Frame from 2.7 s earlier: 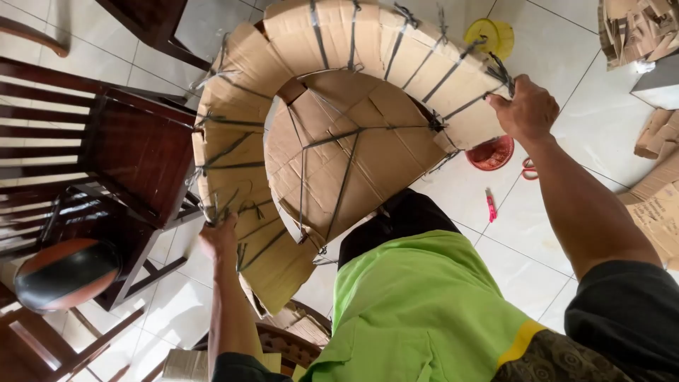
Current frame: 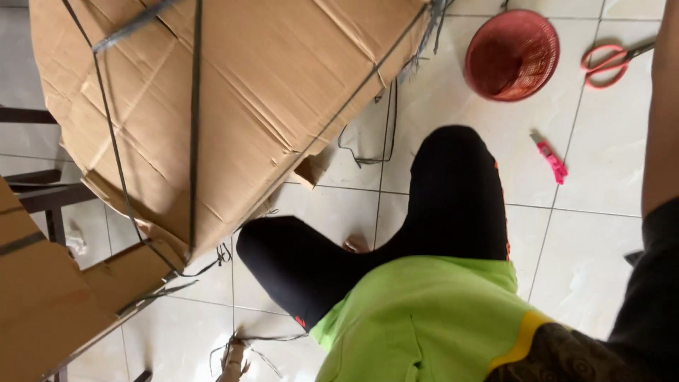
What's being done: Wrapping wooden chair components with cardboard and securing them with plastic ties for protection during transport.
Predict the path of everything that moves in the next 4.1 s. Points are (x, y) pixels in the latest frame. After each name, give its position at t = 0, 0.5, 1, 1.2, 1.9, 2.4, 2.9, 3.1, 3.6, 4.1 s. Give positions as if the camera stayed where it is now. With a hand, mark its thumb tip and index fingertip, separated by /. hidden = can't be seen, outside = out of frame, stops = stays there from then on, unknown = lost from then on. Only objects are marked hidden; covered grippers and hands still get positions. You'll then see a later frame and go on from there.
gray plastic tie strip: hidden hidden hidden hidden (374, 127) (354, 196) (383, 201) (412, 178) (426, 164) (410, 167)

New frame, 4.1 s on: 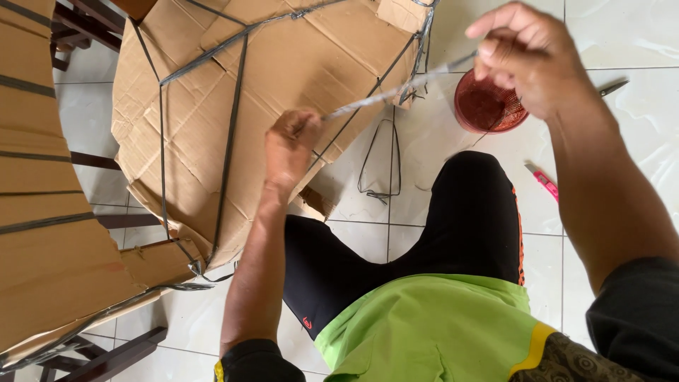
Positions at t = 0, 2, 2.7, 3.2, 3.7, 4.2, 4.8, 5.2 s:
gray plastic tie strip: (395, 91) (384, 262) hidden hidden hidden hidden hidden hidden
short dark plastic tie: hidden (373, 199) (374, 138) (358, 118) (422, 24) outside outside outside
right hand: (480, 48)/(473, 35) (379, 216)/(372, 208) (389, 139)/(392, 137) (360, 118)/(363, 111) (455, 50)/(439, 63) outside outside outside

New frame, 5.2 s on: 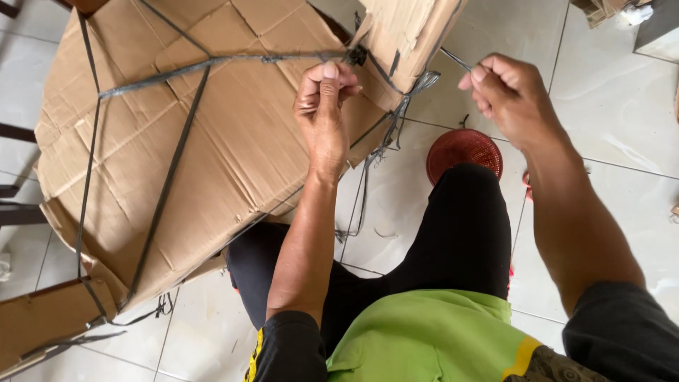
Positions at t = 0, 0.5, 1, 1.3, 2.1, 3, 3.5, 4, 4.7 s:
short dark plastic tie: (443, 52) (441, 64) (447, 57) (389, 72) (398, 80) (403, 81) (398, 71) stops
left hand: (331, 77)/(343, 73) (331, 76)/(345, 75) (329, 67)/(332, 101) (382, 93)/(391, 106) (406, 92)/(420, 106) (400, 82)/(405, 88) (401, 74)/(403, 86) (403, 73)/(401, 82) (404, 76)/(396, 87)
right hand: (475, 77)/(467, 92) (462, 98)/(447, 98) (473, 75)/(462, 85) (452, 101)/(438, 108) (438, 106)/(431, 104) (405, 98)/(405, 100) (399, 84)/(397, 93) (403, 76)/(406, 99) (406, 84)/(409, 67)

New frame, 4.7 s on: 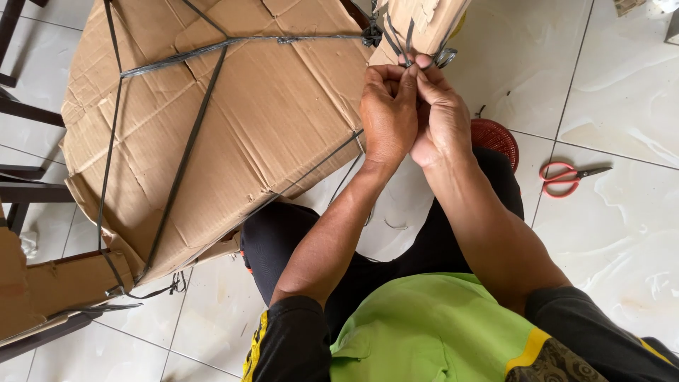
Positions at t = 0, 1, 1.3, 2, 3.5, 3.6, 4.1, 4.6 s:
short dark plastic tie: (408, 63) (416, 56) (413, 57) (415, 69) (423, 55) (423, 59) hidden hidden
long dark plastic tie: (368, 220) (368, 220) (368, 220) (368, 220) (368, 220) (368, 220) (368, 220) (334, 206)
left hand: (414, 66)/(406, 78) (414, 68)/(418, 64) (412, 69)/(419, 69) (413, 73)/(409, 88) (392, 57)/(396, 70) (390, 64)/(396, 58) (285, 106)/(280, 108) (274, 100)/(279, 109)
right hand: (415, 75)/(419, 58) (422, 65)/(434, 51) (421, 59)/(423, 62) (422, 79)/(416, 89) (461, 34)/(456, 51) (463, 40)/(456, 49) (379, 199)/(376, 193) (369, 214)/(373, 214)

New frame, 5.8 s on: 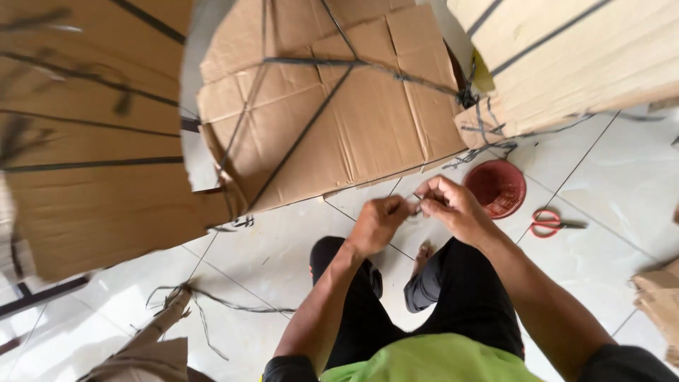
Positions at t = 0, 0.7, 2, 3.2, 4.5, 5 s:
long dark plastic tie: (415, 204) outside outside outside outside outside
left hand: (414, 206)/(415, 216) (255, 357)/(258, 361) outside outside outside outside
right hand: (420, 206)/(415, 199) (585, 331)/(574, 321) outside outside outside outside

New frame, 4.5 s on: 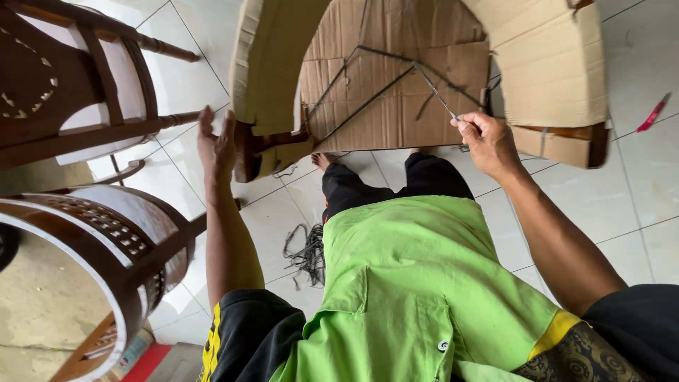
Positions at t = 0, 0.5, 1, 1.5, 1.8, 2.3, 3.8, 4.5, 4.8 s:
long dark plastic tie: (435, 90) (325, 112) (336, 98) (331, 92) (329, 91) (336, 98) (332, 110) (328, 121) (333, 124)
curved cardboard backrest cover: (271, 48) (271, 48) (271, 48) (271, 48) (271, 48) (263, 78) (255, 84) (243, 70) (243, 70)
left hand: (231, 112)/(209, 108) (218, 102)/(238, 109) (246, 114)/(260, 123) (253, 81)/(268, 88) (216, 68)/(236, 57) (249, 127)/(242, 113) (243, 121)/(226, 101) (223, 121)/(237, 130) (251, 137)/(261, 144)
right hand: (459, 126)/(455, 123) (342, 144)/(341, 140) (314, 130)/(313, 130) (291, 116)/(286, 118) (291, 110)/(284, 114) (303, 128)/(300, 138) (297, 129)/(303, 141) (296, 126)/(298, 138) (290, 126)/(295, 136)

